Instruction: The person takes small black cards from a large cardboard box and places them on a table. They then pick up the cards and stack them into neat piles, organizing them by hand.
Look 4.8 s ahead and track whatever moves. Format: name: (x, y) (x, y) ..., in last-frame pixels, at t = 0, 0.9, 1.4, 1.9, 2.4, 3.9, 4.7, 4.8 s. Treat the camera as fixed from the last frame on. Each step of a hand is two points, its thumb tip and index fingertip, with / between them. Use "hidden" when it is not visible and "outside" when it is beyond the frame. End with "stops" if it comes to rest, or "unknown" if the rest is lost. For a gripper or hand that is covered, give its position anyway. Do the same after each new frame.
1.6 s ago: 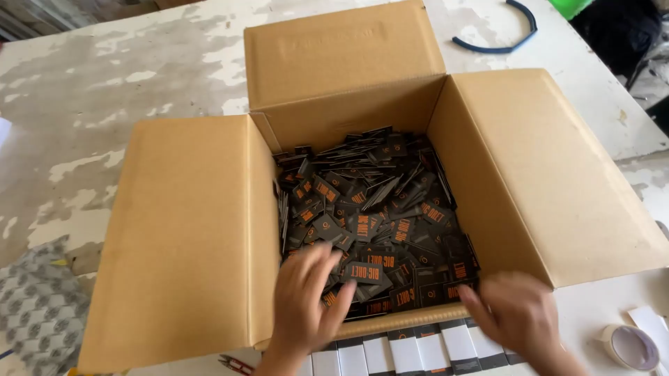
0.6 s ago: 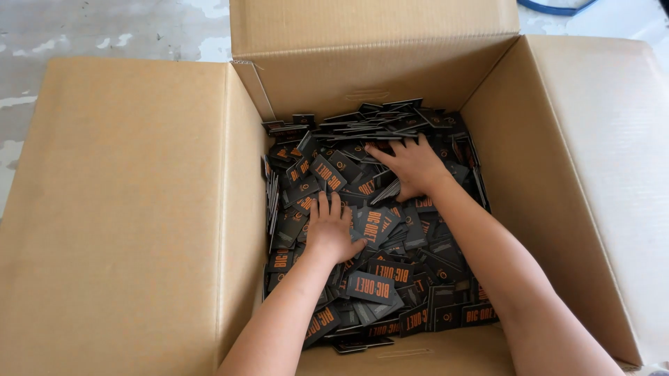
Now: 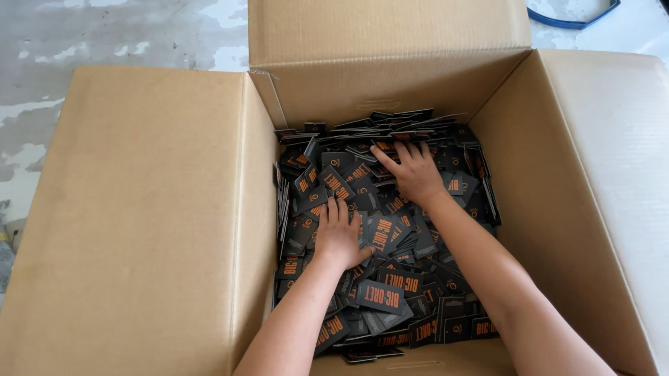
bunch of black cards: (402, 157) (422, 174) (432, 224) (429, 241) (437, 258) (416, 278) (412, 274) (412, 271)
left hand: (373, 253)/(355, 214) (406, 279)/(393, 227) (414, 264)/(385, 220) (418, 277)/(385, 248) (445, 308)/(414, 266) (416, 301)/(404, 264) (401, 320)/(388, 255) (401, 313)/(384, 248)
right hand: (398, 164)/(373, 146) (421, 211)/(431, 158) (437, 260)/(449, 213) (438, 273)/(440, 238) (442, 295)/(447, 231) (426, 333)/(412, 262) (418, 314)/(412, 274) (420, 308)/(412, 276)

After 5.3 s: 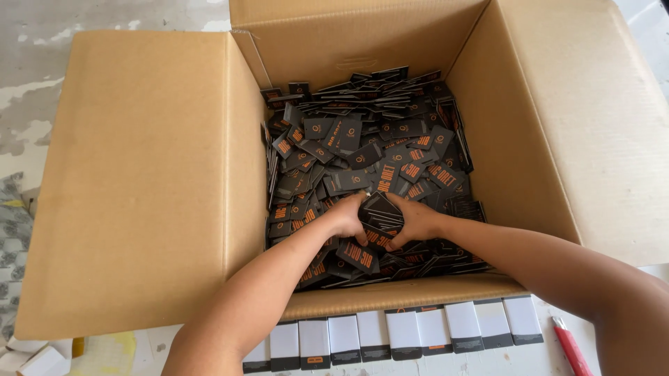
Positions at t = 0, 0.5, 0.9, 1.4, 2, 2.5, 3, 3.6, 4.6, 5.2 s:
bunch of black cards: (380, 217) (384, 215) (381, 208) (380, 212) (416, 161) (512, 164) outside (603, 327) (565, 345) (583, 365)
yellow and white paper wrapper: hidden (364, 183) (361, 183) (327, 147) (347, 157) stops
left hand: (367, 243)/(364, 196) (375, 241)/(376, 193) (387, 216)/(363, 177) (325, 139)/(302, 121) (380, 165)/(342, 161) (481, 216)/(460, 188) outside (560, 356)/(547, 353) (546, 358)/(525, 340) outside/(520, 345)
right hand: (382, 251)/(381, 194) (383, 247)/(383, 209) (390, 234)/(384, 214) (392, 234)/(383, 210) (409, 162)/(416, 155) (522, 137)/(506, 140) outside (598, 320)/(585, 308) (555, 313)/(559, 314) outside/(619, 360)

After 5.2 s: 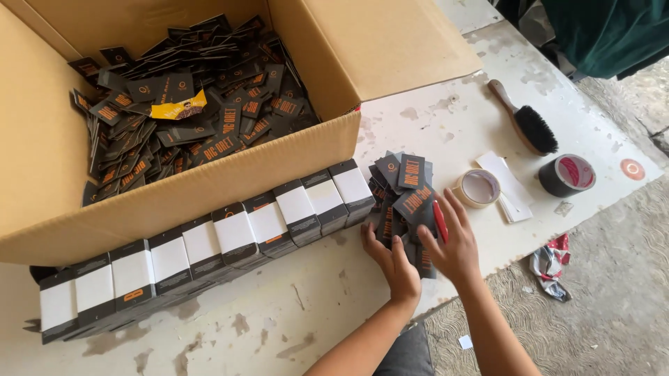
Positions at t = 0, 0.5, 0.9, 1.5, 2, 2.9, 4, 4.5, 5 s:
bunch of black cards: (403, 204) (423, 197) stops
red utility knife: (440, 221) (447, 226) (453, 231) (462, 237) (486, 247) (545, 217) (537, 196) stops
small stack of black cards: hidden hidden hidden hidden hidden hidden (420, 263) (300, 344) (279, 351)
left hand: (394, 238)/(371, 223) (427, 262)/(407, 227) (444, 261)/(412, 224) (449, 265)/(448, 230) (445, 265)/(438, 224) (437, 256)/(437, 227) (423, 268)/(414, 253) (255, 327)/(308, 347) (236, 326)/(278, 343)
right hand: (419, 227)/(436, 192) (429, 253)/(440, 221) (445, 220)/(443, 213) (468, 247)/(474, 234) (518, 275)/(520, 270) (552, 247)/(555, 243) (435, 263)/(434, 258) (305, 367)/(325, 367) outside/(279, 356)

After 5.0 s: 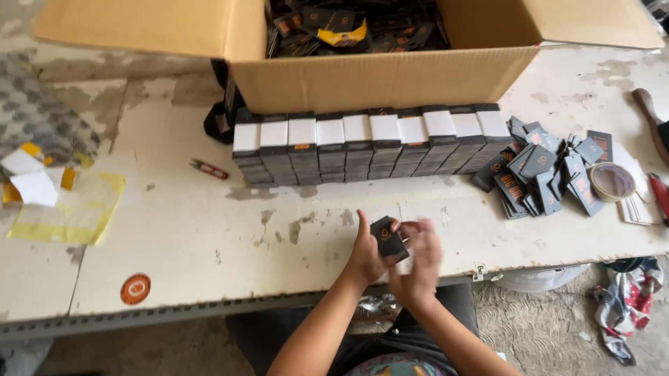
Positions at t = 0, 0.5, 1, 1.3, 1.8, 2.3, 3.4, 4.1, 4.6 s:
small stack of black cards: (389, 239) (377, 253) (386, 243) (380, 234) (375, 236) (376, 242) (391, 251) (391, 244) (394, 237)
black card with orange logo: hidden hidden hidden (558, 195) (412, 244) hidden hidden hidden hidden
left hand: (357, 208)/(391, 231) (339, 227)/(370, 243) (398, 228)/(410, 232) (377, 227)/(394, 213) (345, 206)/(400, 215) (360, 209)/(397, 226) (392, 267)/(407, 242) (395, 258)/(407, 228) (395, 243)/(406, 222)
right hand: (393, 250)/(405, 228) (332, 323)/(324, 283) (543, 211)/(553, 201) (549, 212)/(550, 206) (420, 249)/(427, 238) (381, 238)/(384, 216) (406, 231)/(402, 225) (453, 212)/(452, 215) (519, 209)/(525, 204)

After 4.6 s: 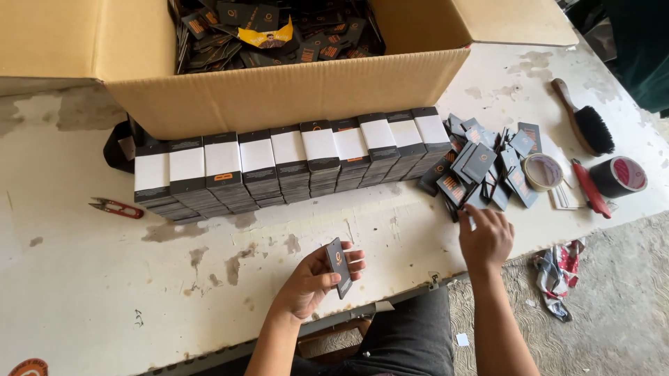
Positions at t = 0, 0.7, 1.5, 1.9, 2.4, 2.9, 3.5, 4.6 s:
small stack of black cards: (339, 267) (341, 276) (344, 273) (335, 268) (339, 272) (344, 277) (342, 266) (330, 248)
black card with orange logo: (473, 201) (349, 279) (362, 272) hidden hidden hidden hidden hidden
left hand: (340, 277)/(351, 247) (346, 283)/(358, 262) (346, 282)/(354, 257) (337, 270)/(348, 257) (343, 275)/(352, 261) (343, 272)/(354, 264) (344, 261)/(354, 252) (332, 253)/(328, 223)
right hand: (463, 211)/(468, 205) (351, 248)/(347, 249) (365, 235)/(363, 227) (332, 319)/(332, 260) (331, 307)/(344, 268) (348, 301)/(354, 285) (343, 288)/(354, 274) (388, 241)/(388, 229)

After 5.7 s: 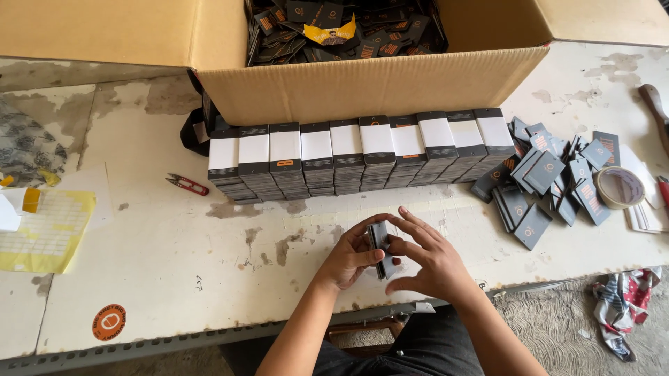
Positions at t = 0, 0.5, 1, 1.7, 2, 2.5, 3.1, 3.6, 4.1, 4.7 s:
small stack of black cards: (379, 250) (384, 258) (380, 261) (380, 257) (370, 250) (305, 312) (291, 338) (306, 321) (360, 262) (363, 261)
black card with orange logo: hidden hidden hidden (387, 257) (410, 219) (385, 232) (194, 240) (199, 224) stops
left hand: (387, 255)/(388, 214) (391, 264)/(398, 233) (384, 238)/(387, 241) (382, 233)/(390, 242) (363, 225)/(380, 233) (283, 307)/(317, 290) (257, 339)/(305, 310) (274, 311)/(319, 293) (335, 255)/(366, 237) (341, 247)/(371, 239)
right hand: (380, 288)/(389, 251) (379, 282)/(394, 261) (378, 285)/(391, 267) (379, 297)/(390, 268) (393, 245)/(413, 225) (391, 255)/(396, 237) (230, 246)/(200, 241) (322, 259)/(312, 250) (505, 229)/(525, 214) (510, 244)/(536, 230)

